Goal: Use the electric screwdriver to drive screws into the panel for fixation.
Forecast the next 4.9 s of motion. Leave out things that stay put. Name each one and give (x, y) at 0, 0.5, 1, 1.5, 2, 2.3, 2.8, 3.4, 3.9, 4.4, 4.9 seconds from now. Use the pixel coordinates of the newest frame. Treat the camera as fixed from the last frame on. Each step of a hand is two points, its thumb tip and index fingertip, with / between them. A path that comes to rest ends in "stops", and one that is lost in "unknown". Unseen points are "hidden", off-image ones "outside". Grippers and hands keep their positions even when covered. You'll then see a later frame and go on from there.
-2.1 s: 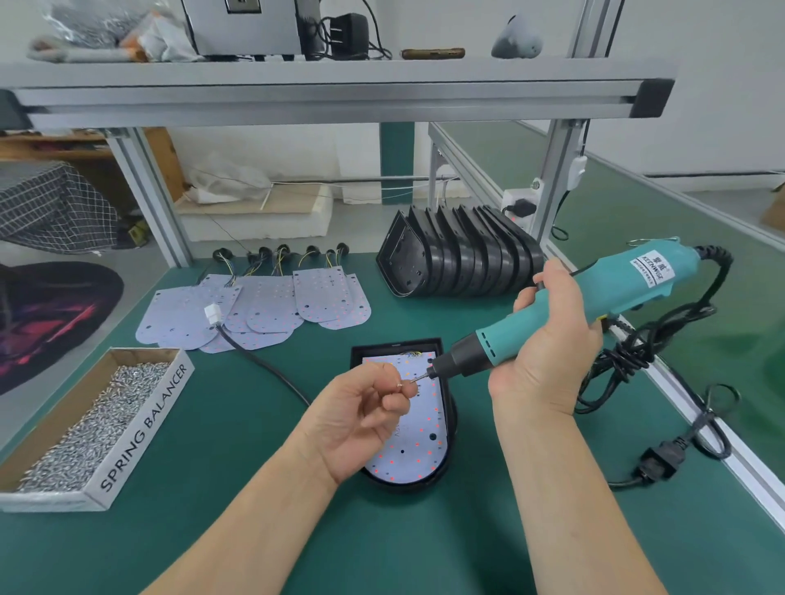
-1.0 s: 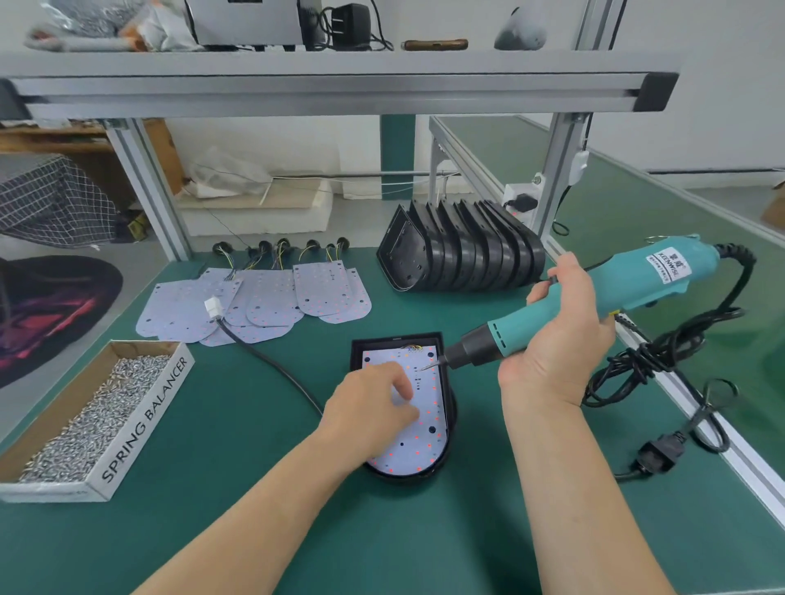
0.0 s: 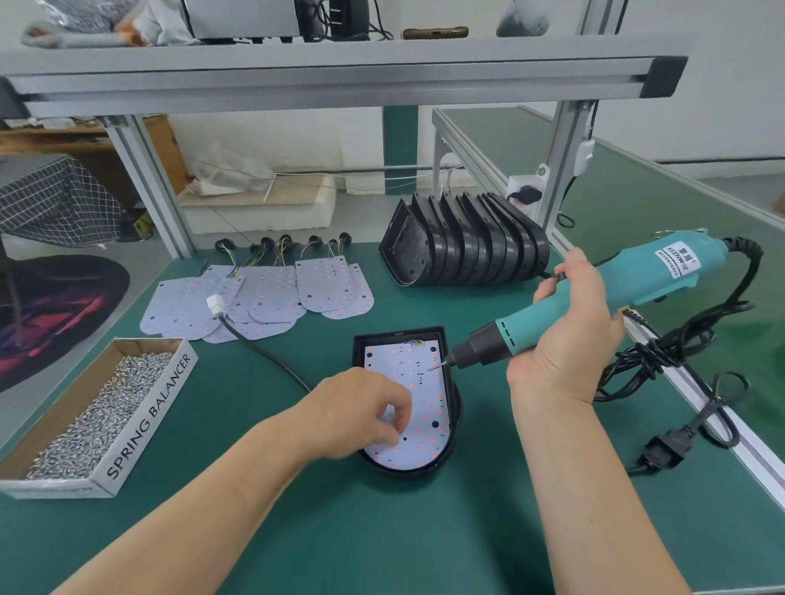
teal electric screwdriver: (595, 297) (569, 296) (566, 299) (554, 297) (557, 299) (510, 310) (478, 311) (460, 316) (439, 318) (552, 263) (540, 253)
small silver screw: hidden (407, 376) (405, 377) (404, 379) (404, 381) (404, 425) (408, 433) (408, 434) (405, 438) hidden hidden
left hand: (394, 431)/(400, 425) (408, 384)/(404, 385) (404, 381)/(397, 383) (415, 376)/(403, 380) (343, 333)/(376, 370) (385, 385)/(334, 394) (392, 386)/(353, 391) (394, 385)/(354, 388) (396, 386)/(352, 386) (365, 374)/(378, 364) (389, 365)/(402, 361)
right hand: (562, 256)/(573, 275) (537, 254)/(548, 273) (536, 254)/(546, 274) (527, 253)/(537, 273) (532, 255)/(542, 276) (470, 276)/(481, 299) (433, 291)/(446, 321) (415, 297)/(439, 328) (397, 304)/(422, 339) (511, 226)/(511, 256) (506, 216)/(504, 240)

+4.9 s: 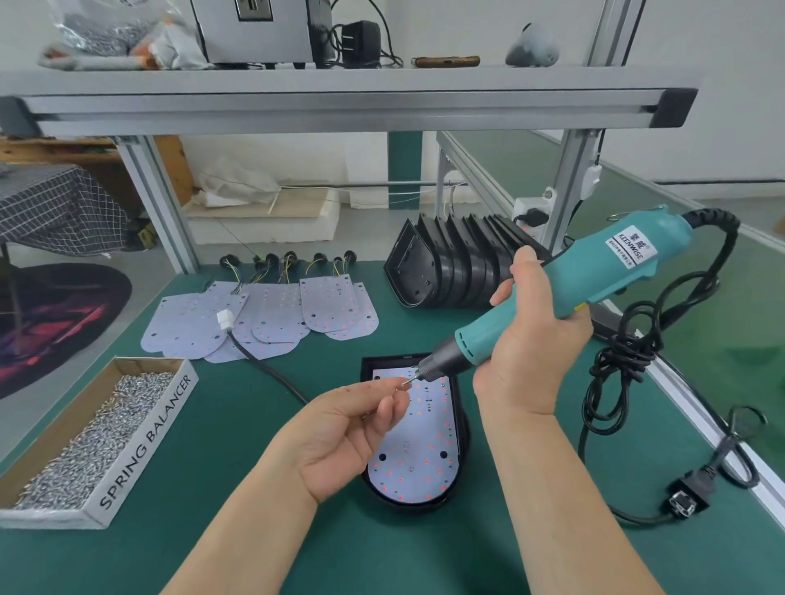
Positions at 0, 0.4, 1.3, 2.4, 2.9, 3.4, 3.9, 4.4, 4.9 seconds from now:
teal electric screwdriver: (558, 292) (552, 296) (523, 281) (414, 277) (558, 306) (548, 360) stops
black casing with fitted LED panel: (415, 432) (415, 432) (415, 432) (419, 436) (415, 429) (415, 428) (420, 419) (491, 358) outside
left hand: (395, 396)/(409, 391) (399, 398)/(412, 388) (382, 386)/(343, 406) (410, 413)/(399, 409) (393, 370)/(363, 402) (312, 394)/(292, 395) (358, 392)/(373, 388) (450, 371)/(462, 366) (391, 389)/(403, 397)
right hand: (520, 248)/(519, 274) (514, 251)/(513, 277) (489, 244)/(499, 269) (378, 267)/(403, 296) (539, 263)/(548, 278) (507, 345)/(525, 355) (458, 387)/(456, 388) (525, 334)/(517, 322) outside

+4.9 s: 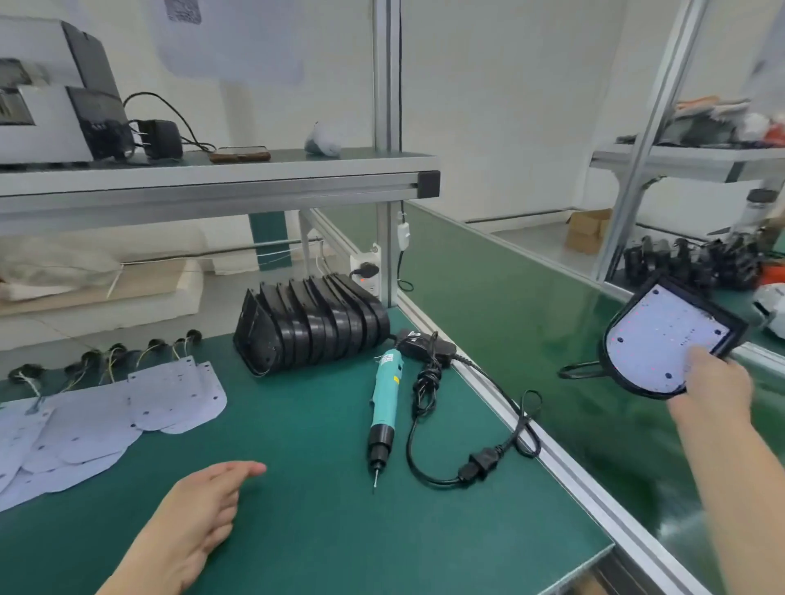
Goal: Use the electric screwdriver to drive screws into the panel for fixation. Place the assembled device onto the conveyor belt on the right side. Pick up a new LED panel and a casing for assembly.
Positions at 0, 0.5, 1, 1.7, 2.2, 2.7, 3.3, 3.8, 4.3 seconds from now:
black casing with fitted LED panel: (669, 337) (707, 383) (754, 439) hidden hidden hidden hidden hidden hidden
black plastic casing: (255, 335) (255, 335) (255, 335) (255, 335) (255, 335) (255, 335) (260, 331) (255, 370) (257, 455)
left hand: (244, 468)/(260, 472) (250, 463)/(267, 471) (219, 459)/(237, 463) (187, 470)/(206, 472) unknown

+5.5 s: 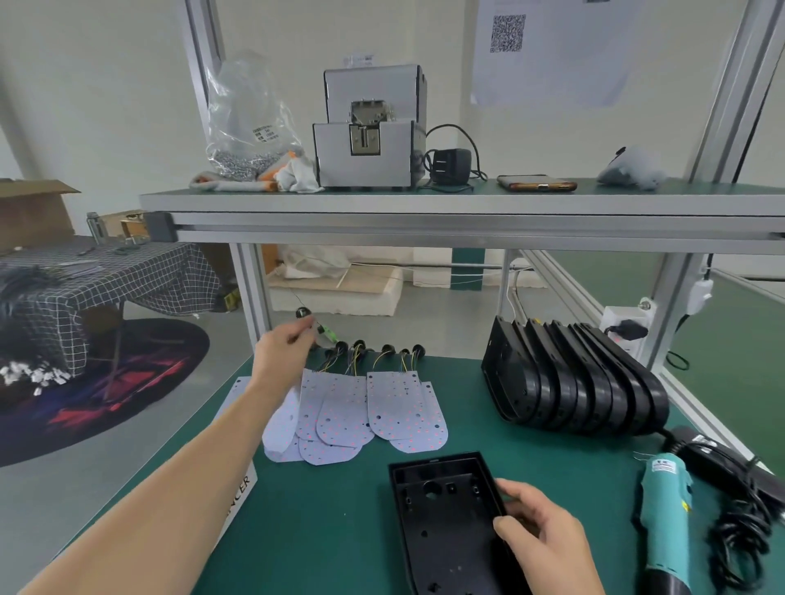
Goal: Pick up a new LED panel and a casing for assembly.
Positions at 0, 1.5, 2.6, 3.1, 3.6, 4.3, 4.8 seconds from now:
black plastic casing: (454, 528) (462, 577) (473, 591) (473, 591) (473, 591) (473, 591) outside
white LED panel with cable: (281, 415) hidden (377, 495) (419, 470) (390, 474) (367, 446) (462, 575)
left hand: (308, 328)/(311, 315) (543, 104)/outside (354, 456)/(365, 454) (376, 473)/(387, 469) (350, 477)/(355, 468) (336, 462)/(334, 452) (416, 526)/(419, 505)
right hand: (500, 532)/(482, 494) (461, 534)/(467, 466) (502, 454)/(497, 465) (497, 460)/(508, 475) (496, 457)/(476, 451) (475, 460)/(472, 471) (483, 441)/(480, 443)

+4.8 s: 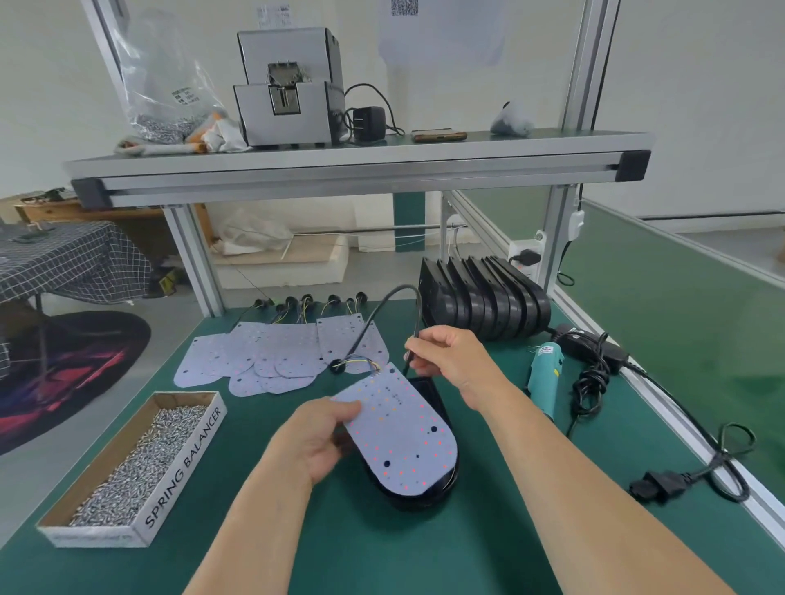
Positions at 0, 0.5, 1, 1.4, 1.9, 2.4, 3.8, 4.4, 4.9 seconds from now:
black plastic casing: (417, 448) (417, 445) (399, 394) (357, 379) (358, 417) (363, 417) (376, 423) (388, 461) (397, 469)
white LED panel with cable: (396, 429) (407, 432) (387, 400) (347, 384) (336, 452) (308, 477) (324, 476) (336, 507) (347, 518)
left hand: (364, 411)/(365, 399) (376, 425)/(376, 409) (342, 384)/(353, 357) (309, 371)/(337, 353) (299, 407)/(319, 382) (293, 401)/(284, 399) (357, 421)/(366, 420) (371, 452)/(368, 450) (396, 461)/(395, 465)
right hand: (409, 344)/(408, 347) (403, 342)/(405, 351) (411, 288)/(400, 286) (413, 346)/(426, 386) (373, 406)/(361, 401) (392, 305)/(373, 279) (399, 380)/(392, 352) (401, 423)/(426, 404) (427, 421)/(434, 420)

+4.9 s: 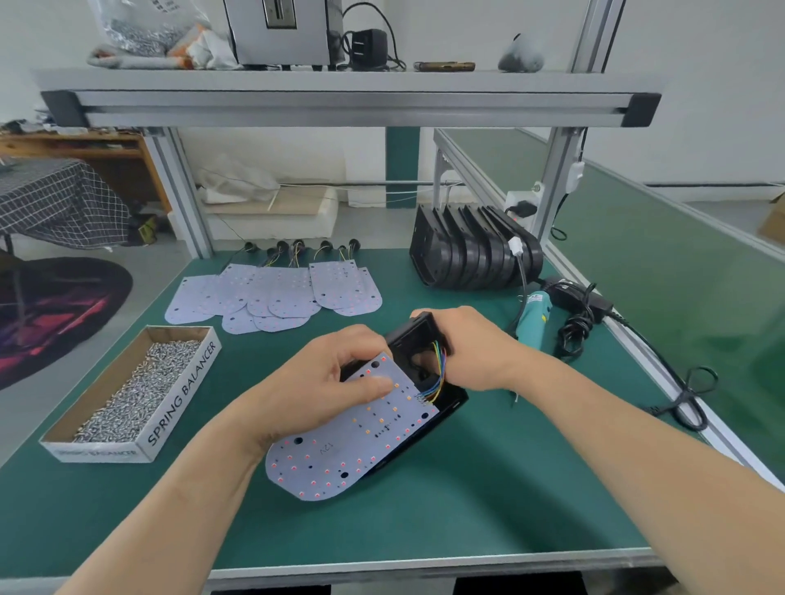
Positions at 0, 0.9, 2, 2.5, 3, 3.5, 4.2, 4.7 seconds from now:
black plastic casing: (395, 390) (404, 360) (385, 362) (391, 374) (415, 390) (392, 378) (393, 375) (400, 392)
white LED panel with cable: (348, 429) (347, 402) (385, 350) (387, 374) (400, 402) (391, 385) (392, 375) (400, 393)
left hand: (394, 381)/(394, 384) (355, 336)/(361, 327) (353, 313)/(363, 323) (371, 320)/(354, 272) (387, 321)/(380, 301) (378, 317)/(356, 296) (376, 297)/(369, 293) (386, 309)/(382, 307)
right hand: (423, 353)/(430, 349) (433, 286)/(440, 344) (429, 307)/(439, 322) (419, 318)/(434, 321) (414, 357)/(395, 344) (444, 300)/(444, 307) (420, 313)/(430, 309) (413, 363)/(400, 356)

